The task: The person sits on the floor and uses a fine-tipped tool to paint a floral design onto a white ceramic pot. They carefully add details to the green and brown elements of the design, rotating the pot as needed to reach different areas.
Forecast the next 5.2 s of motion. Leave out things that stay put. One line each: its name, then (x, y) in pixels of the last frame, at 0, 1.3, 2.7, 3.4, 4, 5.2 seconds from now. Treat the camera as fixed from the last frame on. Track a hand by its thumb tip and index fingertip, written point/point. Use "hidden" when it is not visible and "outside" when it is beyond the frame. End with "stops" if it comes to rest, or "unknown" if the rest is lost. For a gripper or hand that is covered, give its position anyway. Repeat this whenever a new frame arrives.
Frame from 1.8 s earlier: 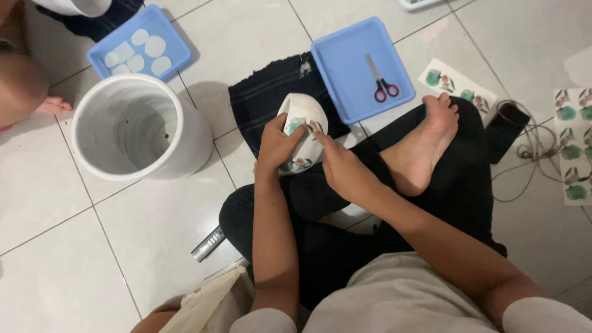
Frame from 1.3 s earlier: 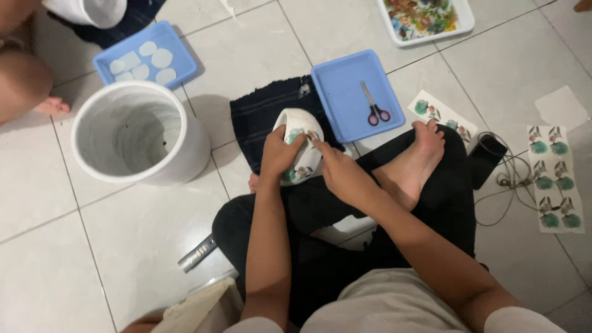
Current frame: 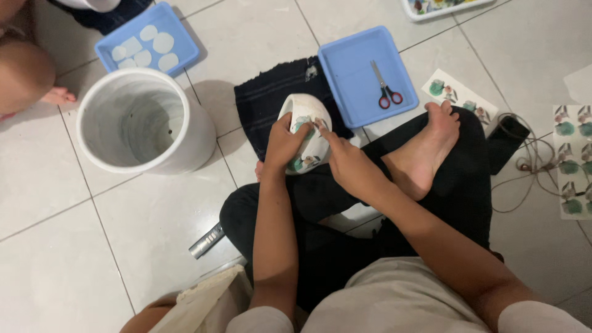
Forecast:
white ceramic pot with floral design: (306, 130) (307, 130) (308, 131) (306, 131) (301, 132) (288, 139)
slim metal fine-tipped tool: (318, 129) (319, 130) (321, 134) (327, 135) (333, 136) (319, 141)
left hand: (314, 124)/(309, 126) (312, 127)/(307, 128) (313, 125)/(308, 127) (311, 121)/(308, 124) (313, 118)/(310, 120) (297, 132)/(299, 129)

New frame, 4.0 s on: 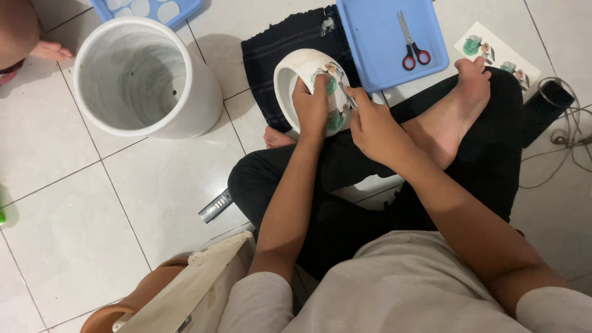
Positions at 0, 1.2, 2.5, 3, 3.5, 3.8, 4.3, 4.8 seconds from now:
white ceramic pot with floral design: (313, 93) (298, 100) (298, 98) (298, 96) (297, 95) (298, 96) (302, 96) (304, 95)
slim metal fine-tipped tool: (349, 97) (333, 103) (330, 113) (330, 111) (330, 111) (334, 101) stops
left hand: (327, 76)/(324, 79) (308, 93)/(311, 89) (321, 91)/(298, 89) (312, 91)/(295, 86) (301, 93)/(295, 79) (292, 92)/(295, 75) (299, 89)/(307, 71) (298, 90)/(309, 72)
right hand: (358, 109)/(349, 92) (343, 120)/(334, 103) (338, 126)/(330, 110) (339, 127)/(331, 110) (340, 126)/(330, 111) (346, 109)/(343, 103) (350, 103)/(341, 105) (348, 103)/(342, 107)

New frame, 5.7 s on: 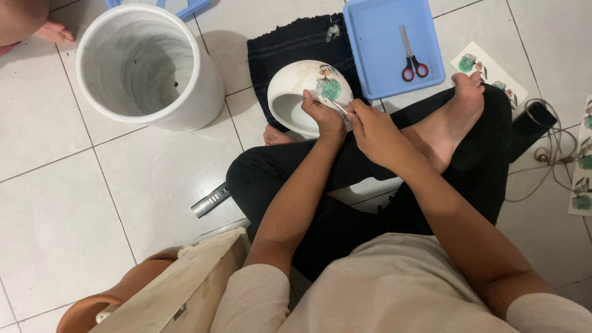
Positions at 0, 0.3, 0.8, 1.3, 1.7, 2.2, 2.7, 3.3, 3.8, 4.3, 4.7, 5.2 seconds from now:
slim metal fine-tipped tool: (340, 108) (342, 107) (344, 107) (348, 107) (351, 107) (355, 106) (367, 101) (351, 104) (349, 106) (343, 110) (342, 98) (346, 102)
left hand: (304, 90)/(318, 73) (304, 91)/(316, 74) (309, 87)/(320, 72) (315, 82)/(321, 73) (317, 78)/(323, 68) (319, 74)/(323, 70) (322, 71)/(326, 65) (309, 78)/(320, 66) (309, 80)/(320, 68) stops
right hand: (351, 113)/(347, 118) (351, 112)/(352, 118) (355, 109)/(352, 114) (360, 109)/(357, 113) (362, 107)/(359, 111) (369, 105)/(367, 108) (378, 102)/(376, 103) (364, 105)/(356, 109) (363, 107)/(353, 108) (359, 110)/(351, 113) (357, 99)/(348, 103) (362, 104)/(354, 107)

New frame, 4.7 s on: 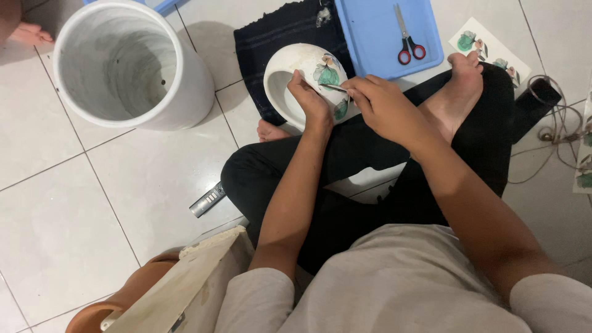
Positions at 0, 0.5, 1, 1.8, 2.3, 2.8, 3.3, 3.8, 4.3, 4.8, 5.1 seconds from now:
white ceramic pot with floral design: (306, 84) (308, 84) (302, 83) (304, 81) (304, 81) (311, 84) (312, 79) (318, 73) (320, 67) (323, 69) (319, 72)
slim metal fine-tipped tool: (335, 88) (340, 92) (333, 81) (331, 92) (328, 81) (355, 83) (368, 76) (377, 69) (375, 66) (380, 68) (373, 70)
left hand: (299, 71)/(312, 54) (297, 72)/(309, 55) (293, 69)/(312, 58) (278, 76)/(313, 52) (295, 67)/(313, 54) (296, 64)/(317, 53) (307, 65)/(325, 75) (320, 64)/(339, 78) (333, 63)/(338, 81) (346, 71)/(342, 70) (343, 76)/(337, 78)
right hand: (351, 88)/(342, 92) (356, 93)/(349, 97) (328, 97)/(334, 78) (327, 91)/(324, 86) (321, 88)/(325, 74) (341, 91)/(348, 74) (345, 84)/(349, 71) (352, 72)/(360, 57) (355, 67)/(358, 57) (357, 68)/(362, 59) (350, 71)/(357, 63)

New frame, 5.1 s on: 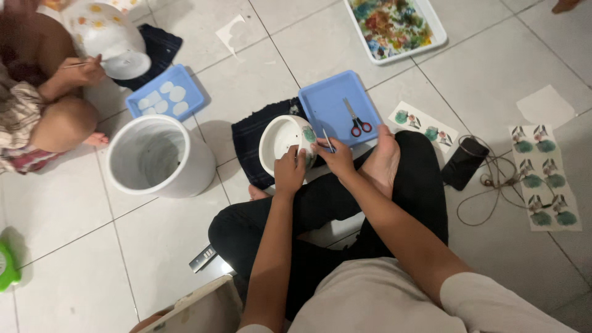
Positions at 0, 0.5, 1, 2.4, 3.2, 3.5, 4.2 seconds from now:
white ceramic pot with floral design: (288, 146) (277, 143) stops
slim metal fine-tipped tool: (328, 142) (284, 115) (277, 115) (299, 142) (302, 134) stops
left hand: (303, 147)/(302, 149) (275, 127)/(275, 129) (271, 126)/(278, 130) (278, 146)/(290, 148) (276, 150)/(279, 147) stops
right hand: (310, 144)/(317, 138) (278, 123)/(283, 119) (271, 126)/(276, 119) (294, 147)/(293, 139) (299, 137)/(297, 134) stops

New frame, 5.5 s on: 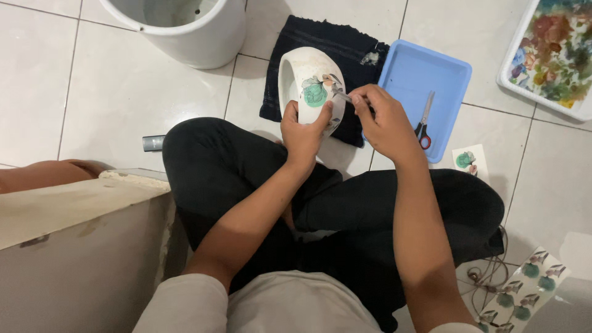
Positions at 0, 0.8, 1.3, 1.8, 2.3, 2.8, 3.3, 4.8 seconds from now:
white ceramic pot with floral design: (312, 90) (313, 90) (312, 97) (315, 94) (319, 90) (320, 100) stops
slim metal fine-tipped tool: (348, 96) (347, 92) (343, 100) (355, 103) (356, 98) (354, 101) (346, 115) (348, 104)
left hand: (330, 101)/(309, 113) (330, 102)/(312, 113) (339, 115)/(324, 119) (342, 112)/(318, 123) (330, 107)/(308, 109) (326, 127)/(300, 108) (325, 126)/(304, 108) (321, 119)/(301, 108)
right hand: (357, 96)/(349, 100) (357, 106)/(355, 100) (359, 102)/(355, 106) (361, 102)/(361, 106) (365, 95)/(362, 102) (356, 103)/(352, 103) (349, 116)/(345, 117) (355, 106)/(354, 110)

